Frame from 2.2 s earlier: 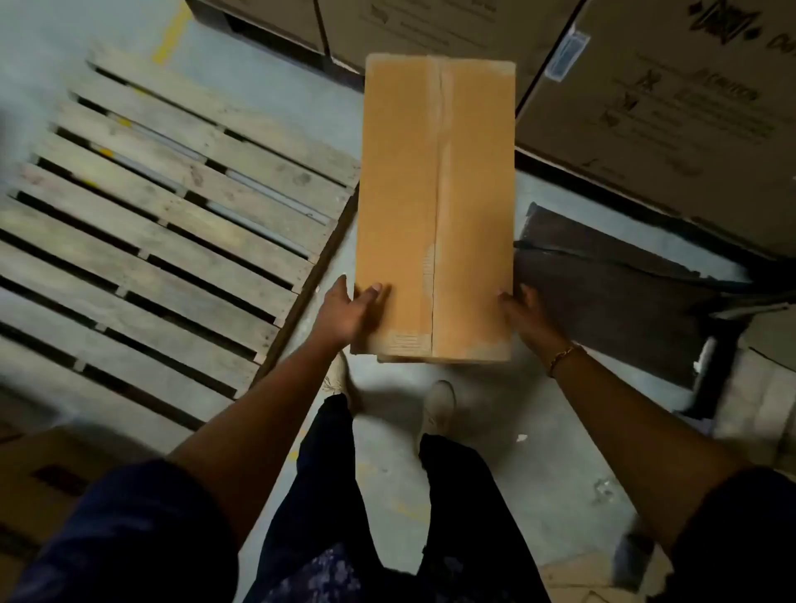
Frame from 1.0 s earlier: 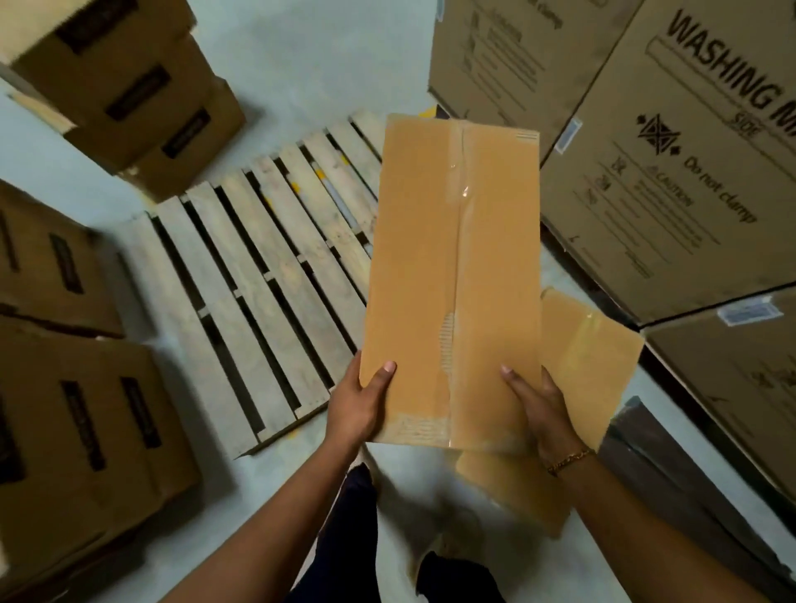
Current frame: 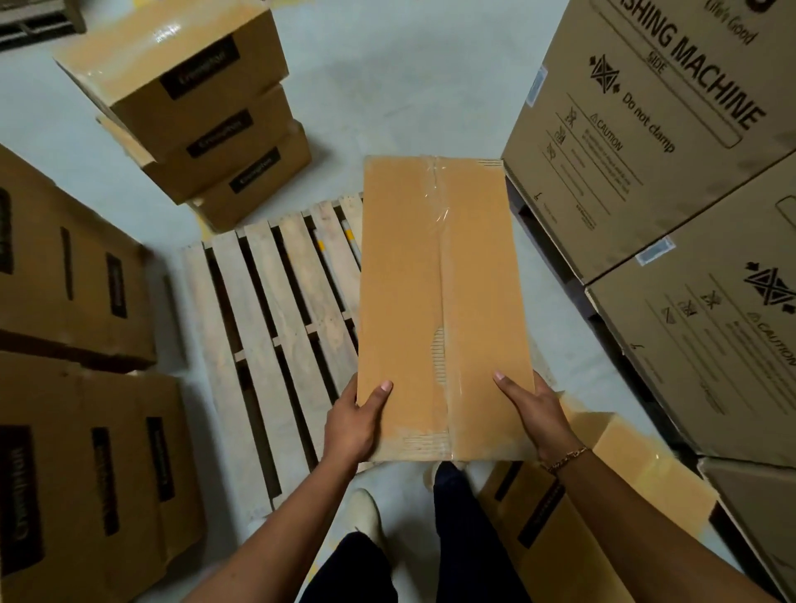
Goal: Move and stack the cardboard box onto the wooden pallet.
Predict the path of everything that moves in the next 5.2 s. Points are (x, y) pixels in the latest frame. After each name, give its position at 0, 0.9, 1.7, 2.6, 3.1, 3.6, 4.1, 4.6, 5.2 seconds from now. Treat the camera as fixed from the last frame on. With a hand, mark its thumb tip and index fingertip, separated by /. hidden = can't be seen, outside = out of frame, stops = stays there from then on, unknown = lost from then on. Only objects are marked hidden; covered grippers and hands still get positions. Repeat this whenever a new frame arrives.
cardboard box with clear tape: (443, 305) (454, 262) (429, 225) (399, 233) (405, 230) (420, 224) (422, 218) (424, 221) (430, 213)
left hand: (385, 380)/(374, 370) (439, 298)/(420, 301) (428, 237)/(416, 247) (422, 232)/(415, 240) (432, 236)/(420, 245) (447, 227)/(432, 237) (445, 228)/(433, 235) (447, 231)/(431, 240) (446, 218)/(416, 228)
right hand: (496, 372)/(503, 364) (536, 287)/(538, 287) (506, 210)/(508, 213) (469, 211)/(471, 211) (471, 223)/(474, 219) (485, 217)/(488, 214) (486, 212)/(487, 214) (487, 214)/(489, 216) (492, 201)/(506, 192)

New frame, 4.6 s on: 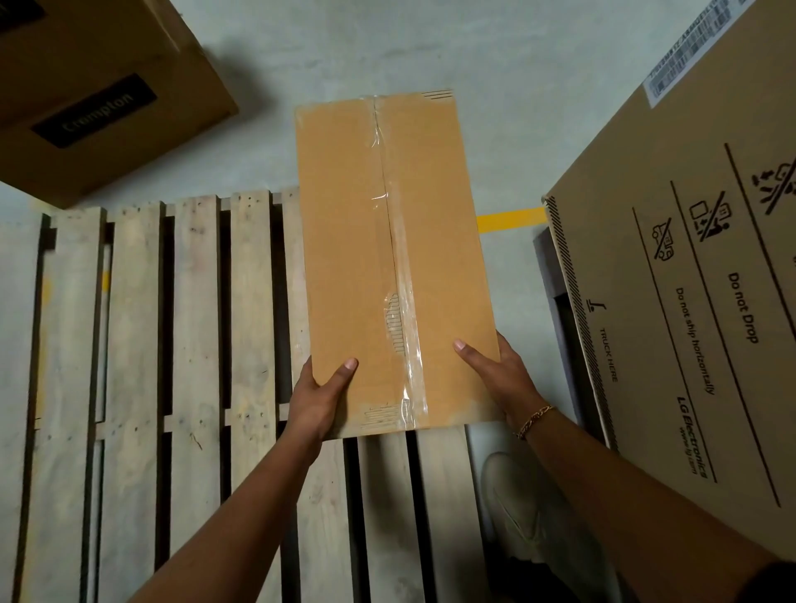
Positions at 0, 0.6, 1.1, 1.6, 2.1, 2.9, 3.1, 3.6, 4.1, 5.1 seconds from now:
cardboard box with clear tape: (392, 259) (410, 257) stops
left hand: (350, 358)/(329, 353) (295, 384)/(248, 360) unknown
right hand: (456, 341)/(470, 331) (453, 351)/(511, 313) unknown

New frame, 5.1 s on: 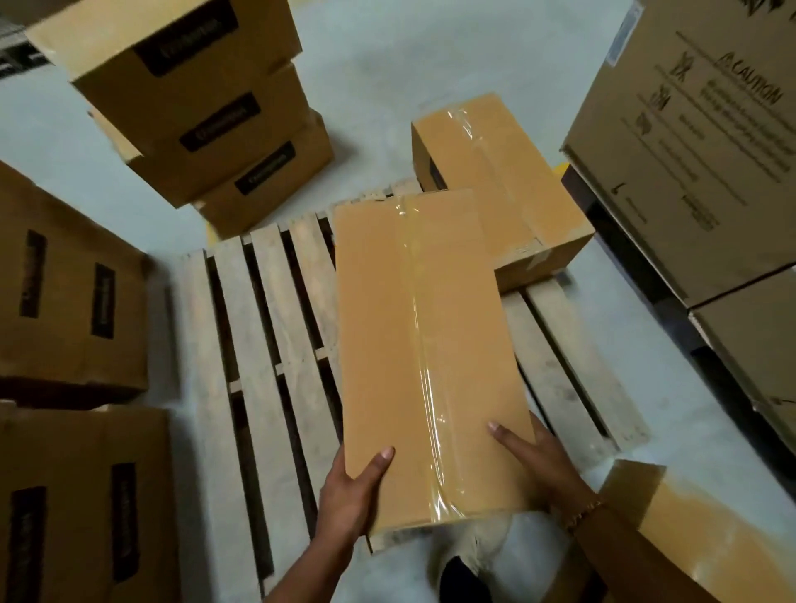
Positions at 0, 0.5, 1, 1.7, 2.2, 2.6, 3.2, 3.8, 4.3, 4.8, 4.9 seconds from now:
cardboard box with yellowish tape: (425, 354) (406, 294) (392, 265) (395, 256) (391, 254) (402, 240) (401, 228) (398, 226) (413, 221) stops
left hand: (389, 445)/(364, 435) (384, 352)/(364, 355) (363, 312)/(351, 312) (376, 299)/(362, 302) (378, 311)/(365, 311) (390, 282)/(373, 287) (393, 276)/(376, 282) (397, 279)/(379, 285) (387, 292)/(364, 285) (361, 317)/(347, 289) (356, 323)/(345, 293)
right hand: (486, 420)/(500, 407) (465, 327)/(472, 321) (425, 284)/(442, 285) (437, 271)/(448, 274) (452, 310)/(459, 321) (462, 281)/(467, 289) (463, 266)/(474, 280) (467, 269)/(476, 280) (446, 297)/(470, 300) (413, 322)/(446, 316) (410, 330)/(445, 326)

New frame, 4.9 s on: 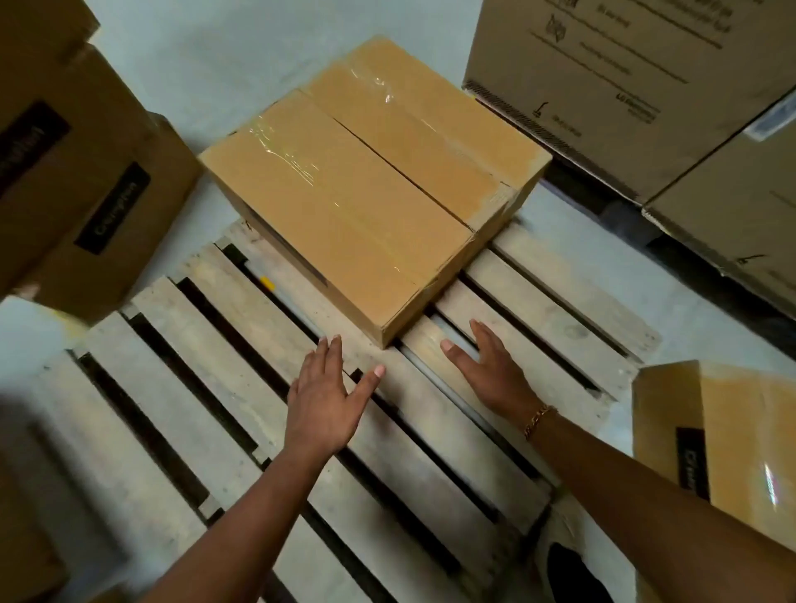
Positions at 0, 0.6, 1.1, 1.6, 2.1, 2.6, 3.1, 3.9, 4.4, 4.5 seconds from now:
cardboard box with torn surface along the tape: (728, 454) (728, 454) (728, 454) (728, 454) outside outside outside (366, 505) (60, 465) (109, 444)
left hand: (378, 365)/(334, 330) (389, 474)/(354, 406) (702, 596)/(610, 510) outside/(730, 546) (782, 590)/(711, 556) (786, 589)/(714, 551) outside/(721, 543) outside outside outside
right hand: (443, 341)/(469, 317) (486, 464)/(521, 422) (749, 576)/(746, 536) outside outside outside outside outside/(562, 563) (244, 516)/(282, 456) (262, 487)/(294, 435)

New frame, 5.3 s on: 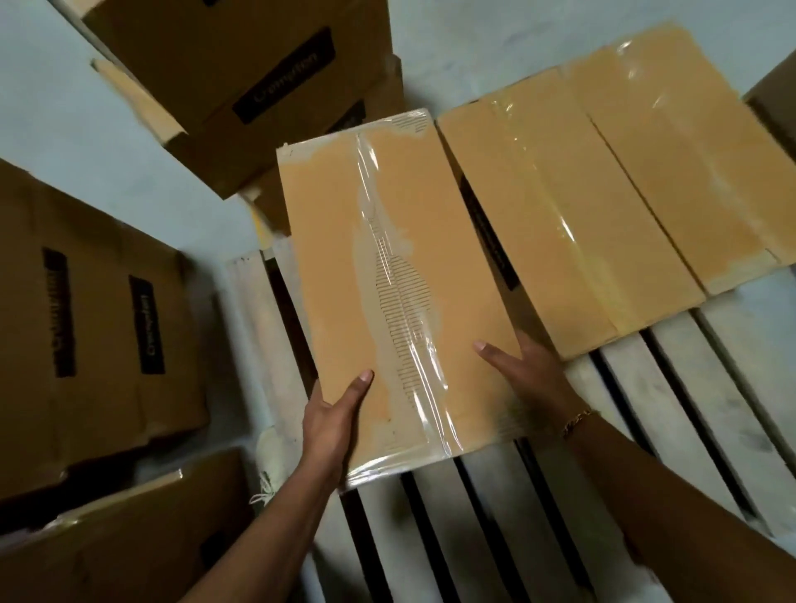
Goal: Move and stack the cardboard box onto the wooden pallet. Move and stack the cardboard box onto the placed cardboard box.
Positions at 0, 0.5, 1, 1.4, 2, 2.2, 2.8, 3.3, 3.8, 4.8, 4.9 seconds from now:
cardboard box with torn surface along the tape: (398, 292) (398, 291) (396, 293) (399, 288) (418, 261) (416, 258) (419, 263) (421, 262) (434, 262) stops
left hand: (370, 373)/(348, 370) (378, 358)/(356, 359) (380, 354)/(357, 356) (379, 346)/(363, 348) (398, 317)/(382, 321) (401, 319)/(385, 320) (403, 326)/(386, 326) (402, 325)/(373, 329) (346, 333)/(308, 307) unknown
right hand: (480, 345)/(484, 332) (468, 333)/(474, 320) (498, 363)/(512, 364) (489, 381)/(490, 382) (512, 342)/(518, 345) (515, 343)/(520, 345) (518, 352)/(526, 352) (515, 357)/(519, 359) (481, 362)/(508, 351) outside outside

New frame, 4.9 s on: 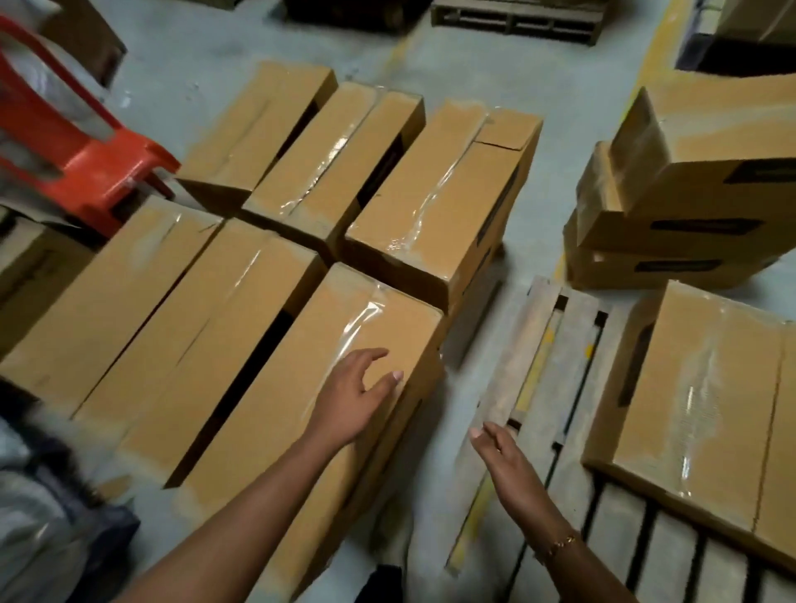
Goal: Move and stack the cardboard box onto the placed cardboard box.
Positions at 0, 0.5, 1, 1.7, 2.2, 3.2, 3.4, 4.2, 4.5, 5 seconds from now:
cardboard box with shiny tape and creased top: (311, 416) (311, 416) (344, 422) (569, 514) (612, 443) (571, 352) (571, 352) (589, 345) stops
left hand: (397, 369)/(388, 348) (270, 392)/(242, 378) (284, 417)/(272, 395) (490, 511)/(466, 470) (540, 432)/(526, 405) (516, 365)/(510, 346) (523, 368)/(508, 350) (538, 364)/(526, 352) stops
right hand: (471, 424)/(481, 415) (334, 455)/(380, 452) (352, 503)/(386, 472) (613, 593)/(629, 539) (644, 504)/(661, 472) (586, 400)/(601, 395) (581, 424)/(590, 422) (591, 436)/(589, 442) stops

